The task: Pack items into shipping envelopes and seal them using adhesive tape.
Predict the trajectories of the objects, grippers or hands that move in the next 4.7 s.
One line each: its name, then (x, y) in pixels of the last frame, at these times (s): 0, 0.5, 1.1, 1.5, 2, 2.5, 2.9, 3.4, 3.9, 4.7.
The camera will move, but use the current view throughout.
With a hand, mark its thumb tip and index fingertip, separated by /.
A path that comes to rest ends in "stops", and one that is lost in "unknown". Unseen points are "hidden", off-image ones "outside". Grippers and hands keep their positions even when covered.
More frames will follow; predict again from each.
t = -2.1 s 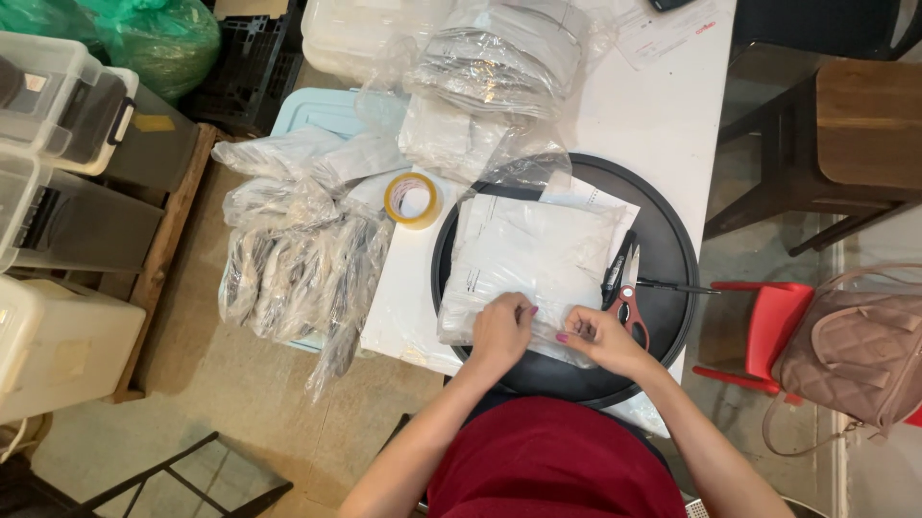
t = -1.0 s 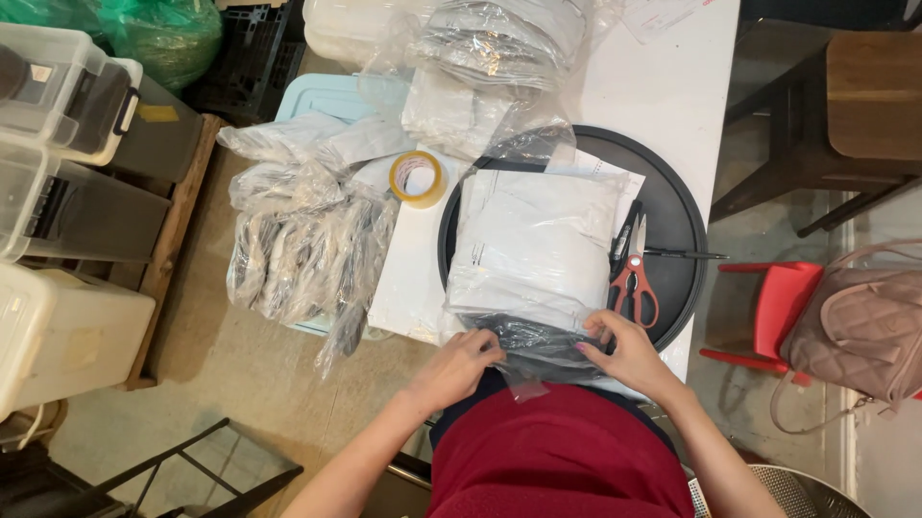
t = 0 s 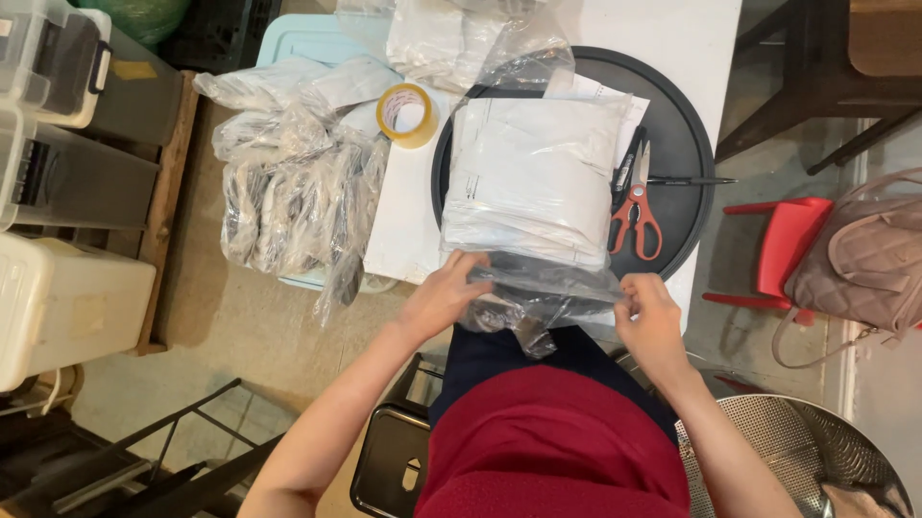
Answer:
clear plastic bag: (530, 230) (540, 218) (541, 205) (540, 201) (536, 197) (527, 196) (525, 189) (523, 191) (526, 189) (532, 187)
left hand: (469, 285)/(490, 288) (474, 311)/(522, 285) (530, 280)/(547, 246) (561, 173)/(571, 161) (548, 165)/(563, 163) (545, 157)/(565, 144) (548, 170)/(562, 147) (524, 212)/(531, 198) (533, 213)/(534, 198) (538, 180)/(562, 156)
right hand: (627, 302)/(624, 288) (562, 358)/(558, 348) (593, 190)/(554, 237) (570, 186)/(569, 233) (548, 204)/(592, 249) (571, 216)/(579, 246) (557, 207)/(581, 238) (553, 205)/(572, 240) (550, 209)/(572, 240) (566, 216)/(557, 239)

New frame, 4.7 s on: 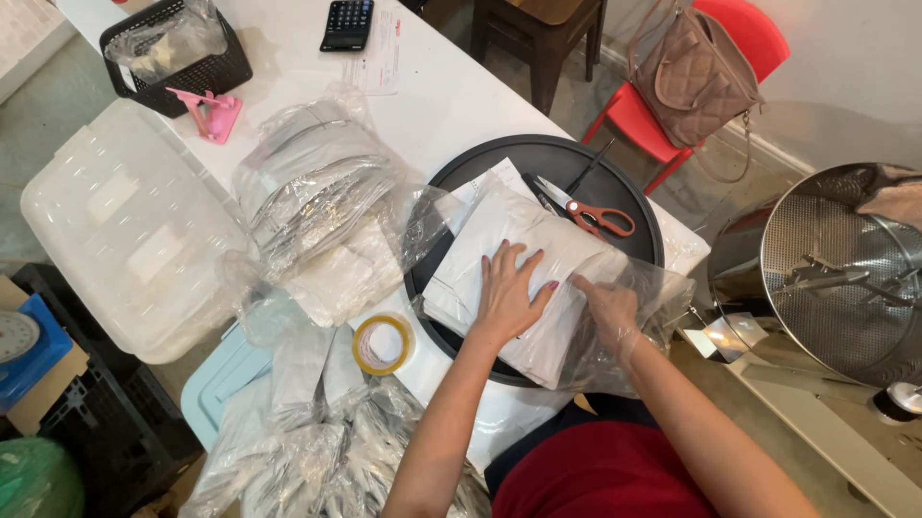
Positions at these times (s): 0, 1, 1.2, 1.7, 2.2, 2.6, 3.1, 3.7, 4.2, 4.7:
clear plastic bag: (539, 291) (553, 287) (554, 291) (558, 305) (553, 305) (562, 305) (583, 318) (564, 292) (536, 296) (598, 288)
large pile of white envelopes: (520, 282) (526, 277) (526, 281) (525, 288) (521, 289) (527, 289) (539, 293) (529, 281) (516, 292) (554, 280)
thick bunch of white envelopes: hidden hidden hidden (629, 301) (621, 301) (644, 311) (868, 343) (663, 329) (618, 319) (603, 289)
left hand: (552, 286)/(540, 255) (548, 264)/(528, 237) (544, 266)/(524, 237) (551, 281)/(531, 248) (549, 283)/(530, 250) (548, 281)/(533, 251) (554, 292)/(539, 254) (527, 250)/(497, 271) (499, 259)/(498, 281) (571, 216)/(568, 242)
right hand: (574, 278)/(585, 296) (534, 266)/(556, 274) (549, 278)/(566, 280) (592, 303)/(611, 318) (620, 311)/(614, 314) (611, 315)/(599, 309) (838, 359)/(851, 350) (686, 331)/(656, 321) (631, 323)/(614, 309) (609, 304)/(585, 282)

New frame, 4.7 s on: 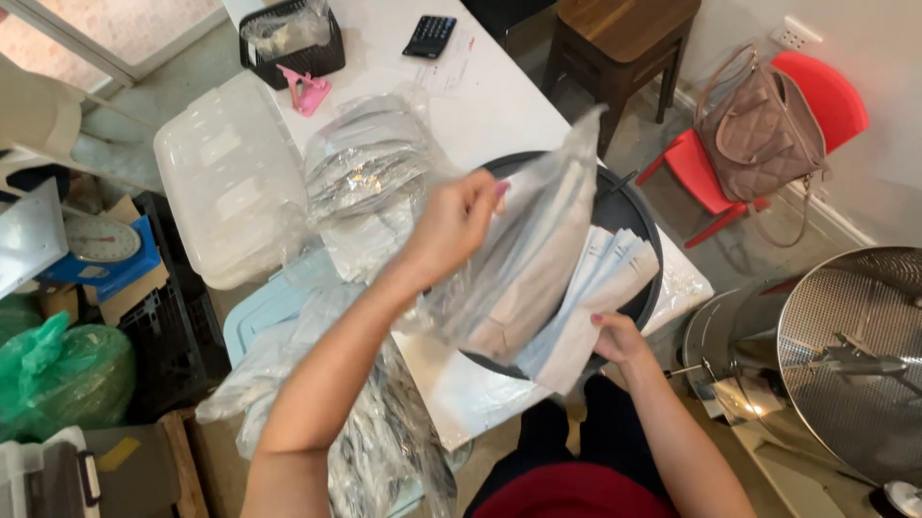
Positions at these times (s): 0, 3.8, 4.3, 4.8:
clear plastic bag: (511, 252) hidden (379, 157) (388, 170)
large pile of white envelopes: (519, 266) (497, 223) stops
thick bunch of white envelopes: (591, 305) (547, 296) (550, 293) (560, 289)
right hand: (592, 319)/(577, 296) (570, 287)/(550, 299) (567, 295)/(552, 301) (590, 290)/(567, 290)

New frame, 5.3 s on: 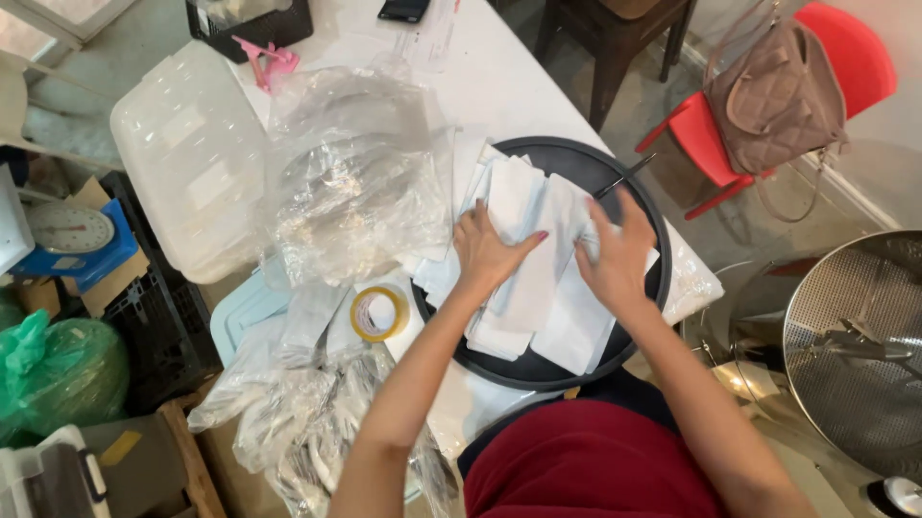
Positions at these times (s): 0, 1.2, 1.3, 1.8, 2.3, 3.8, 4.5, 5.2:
left hand: (546, 237)/(480, 202) (622, 309)/(568, 271) (633, 317)/(568, 263) (602, 306)/(556, 261) (588, 306)/(549, 267) (599, 301)/(552, 266) (602, 300)/(551, 265) (594, 301)/(547, 266)
right hand: (583, 243)/(590, 208) (609, 275)/(606, 263) (623, 284)/(606, 269) (593, 316)/(598, 288) (630, 324)/(630, 280) (592, 325)/(592, 297) (598, 321)/(594, 301) (599, 321)/(609, 292)

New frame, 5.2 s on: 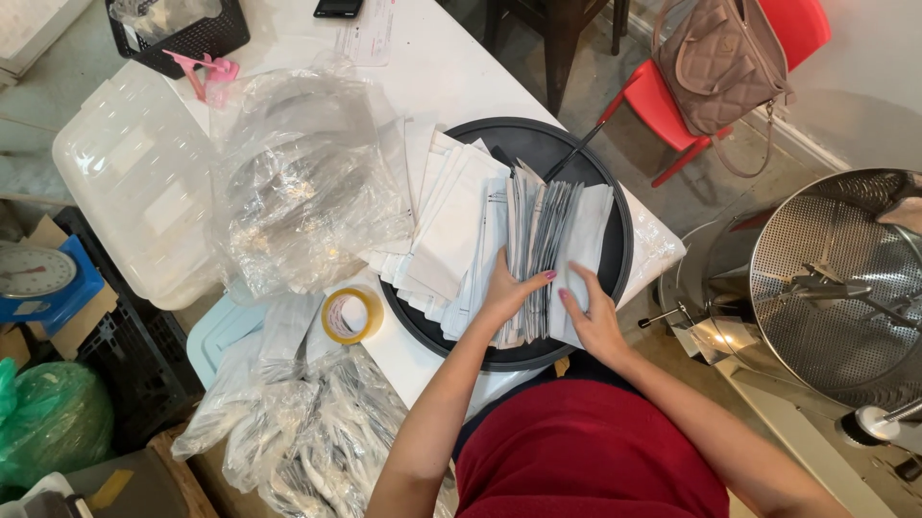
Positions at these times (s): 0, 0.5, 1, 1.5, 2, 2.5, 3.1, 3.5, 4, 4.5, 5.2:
thick bunch of white envelopes: (533, 256) (532, 256) (532, 256) (529, 256) (525, 256) (525, 255) (521, 255) (517, 255) (520, 255) (514, 246) (514, 248)
thin stack of white envelopes: (583, 256) (584, 255) (579, 256) (579, 256) (576, 255) (579, 254) (577, 255) (581, 259) (582, 262) (628, 199) (643, 275)
left hand: (555, 271)/(509, 243) (553, 270)/(509, 245) (551, 271)/(510, 245) (553, 268)/(513, 243) (546, 266)/(506, 245) (547, 265)/(508, 244) (547, 266)/(509, 244) (543, 267)/(506, 244) (525, 272)/(501, 249) stops
right hand: (563, 291)/(571, 260) (561, 294)/(568, 255) (547, 297)/(555, 263) (552, 299)/(558, 259) (537, 304)/(541, 277) (551, 298)/(551, 270) (536, 305)/(553, 273) (565, 293)/(615, 249) (571, 271)/(590, 253) (623, 228)/(636, 218) (635, 290)/(646, 283)

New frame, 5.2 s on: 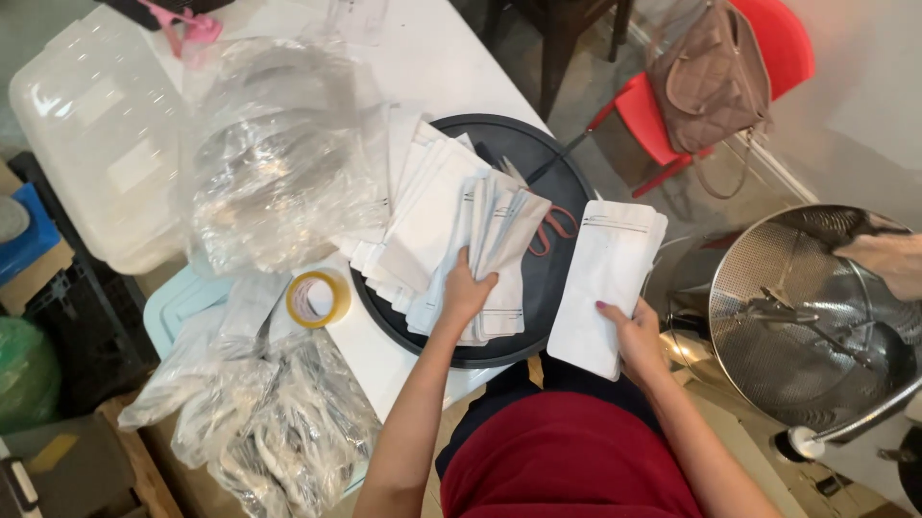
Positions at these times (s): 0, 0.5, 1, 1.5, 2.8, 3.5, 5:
thick bunch of white envelopes: (487, 248) (488, 250) (482, 255) (478, 258) stops
thin stack of white envelopes: (606, 288) (596, 278) (556, 271) (557, 263) stops
left hand: (493, 273)/(467, 247) (492, 277)/(469, 252) (479, 289)/(461, 264) (490, 293)/(472, 268) (494, 290)/(459, 263) (492, 287)/(458, 263) (501, 304)/(461, 262)
right hand: (599, 301)/(610, 295) (590, 291)/(605, 277) (549, 285)/(586, 264) (491, 288)/(527, 255) (526, 284)/(552, 245) (524, 288)/(536, 248) (502, 280)/(510, 265)

